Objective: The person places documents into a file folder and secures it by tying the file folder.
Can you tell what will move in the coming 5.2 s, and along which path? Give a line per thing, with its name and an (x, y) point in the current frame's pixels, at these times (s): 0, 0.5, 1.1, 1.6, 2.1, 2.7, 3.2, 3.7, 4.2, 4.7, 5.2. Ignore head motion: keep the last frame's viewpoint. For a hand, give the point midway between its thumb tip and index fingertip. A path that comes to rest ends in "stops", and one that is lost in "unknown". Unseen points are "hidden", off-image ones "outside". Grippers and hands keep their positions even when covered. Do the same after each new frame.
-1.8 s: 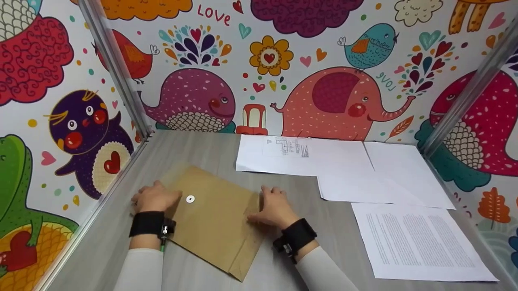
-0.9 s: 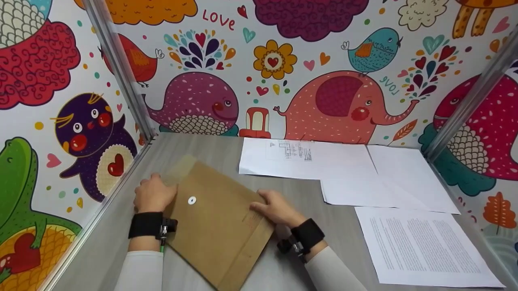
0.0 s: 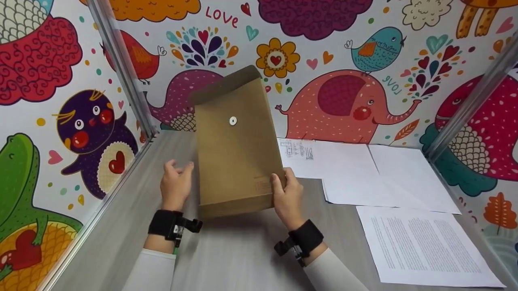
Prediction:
brown paper file folder: (236, 147) (245, 136) (245, 166) (240, 185) (237, 182) (197, 219) (192, 224) (189, 218) (189, 218) (188, 218) (188, 204)
left hand: (182, 165) (198, 172) (183, 170) (182, 171) (152, 165) (218, 187) (223, 209) (233, 210) (243, 219) (237, 221) (231, 195)
right hand: (274, 176) (263, 187) (282, 172) (301, 169) (295, 173) (255, 231) (255, 226) (253, 243) (256, 240) (250, 238) (243, 229)

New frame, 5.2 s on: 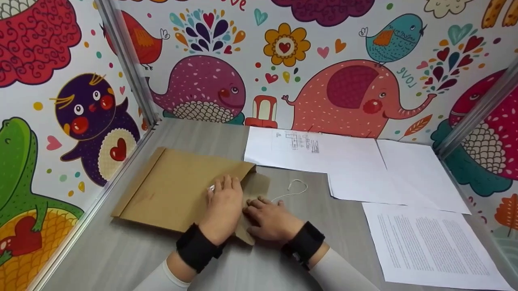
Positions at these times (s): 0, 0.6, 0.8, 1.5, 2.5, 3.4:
left hand: (234, 188) (238, 200) (240, 206) (284, 213) (399, 249) (390, 257)
right hand: (245, 222) (245, 221) (248, 217) (313, 177) (445, 221) (453, 224)

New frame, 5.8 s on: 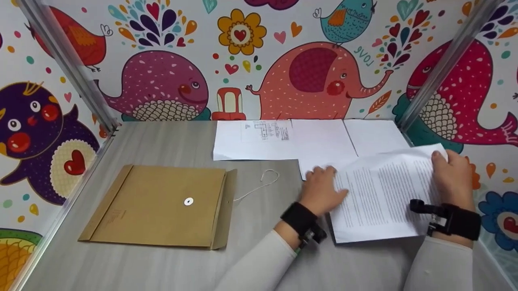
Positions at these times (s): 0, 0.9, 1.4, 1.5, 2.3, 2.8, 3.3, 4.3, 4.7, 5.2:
white sheet with printed text: (388, 196) (300, 177) (287, 208) (291, 215) (302, 227) (306, 161) (285, 157) (289, 158) (289, 162) (282, 182)
left hand: (341, 184) (257, 167) (262, 173) (267, 179) (258, 178) (238, 156) (240, 158) (221, 171) (219, 201) (214, 200)

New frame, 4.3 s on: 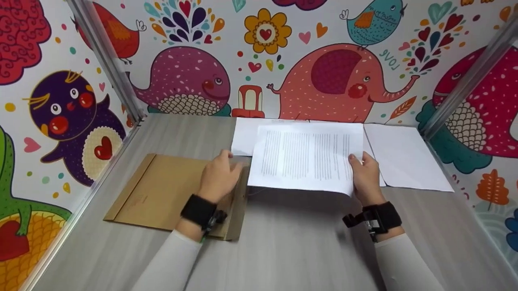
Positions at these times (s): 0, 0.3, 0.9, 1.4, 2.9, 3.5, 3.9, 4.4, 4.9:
white sheet with printed text: (306, 157) (305, 161) (297, 181) (286, 186) (265, 188) (246, 190) (245, 188) (249, 169) (245, 171)
left hand: (239, 165) (235, 194) (230, 193) (229, 182) (233, 179) (234, 179) (231, 176) (242, 183) (238, 181)
right hand: (349, 157) (348, 158) (336, 164) (325, 170) (302, 178) (254, 179) (258, 184) (245, 193) (245, 193)

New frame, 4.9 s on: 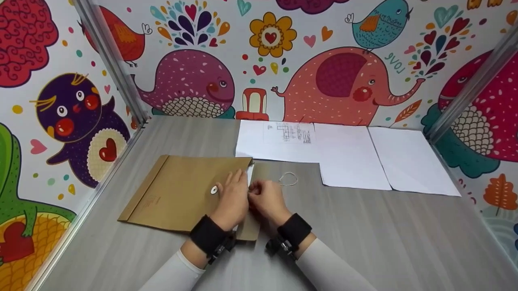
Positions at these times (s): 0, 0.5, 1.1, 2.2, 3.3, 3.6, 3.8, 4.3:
left hand: (243, 184) (247, 186) (242, 183) (239, 180) (244, 184) (250, 185) (258, 185) (285, 180)
right hand: (249, 196) (247, 198) (245, 199) (252, 193) (250, 194) (285, 172) (301, 168) (334, 165)

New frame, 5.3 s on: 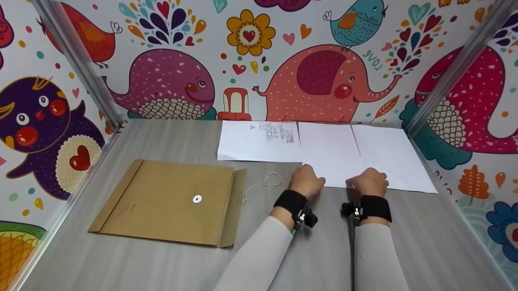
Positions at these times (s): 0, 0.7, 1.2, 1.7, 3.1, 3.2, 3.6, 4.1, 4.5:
white sheet with diagram and blank back: (332, 154) (333, 154) (336, 141) (308, 124) (257, 120) (264, 117) (272, 161) (281, 172) (281, 170)
left hand: (316, 180) (314, 175) (311, 170) (284, 164) (240, 147) (242, 146) (261, 160) (275, 177) (277, 178)
right hand: (355, 185) (356, 186) (363, 167) (340, 155) (303, 158) (303, 155) (315, 149) (315, 163) (317, 155)

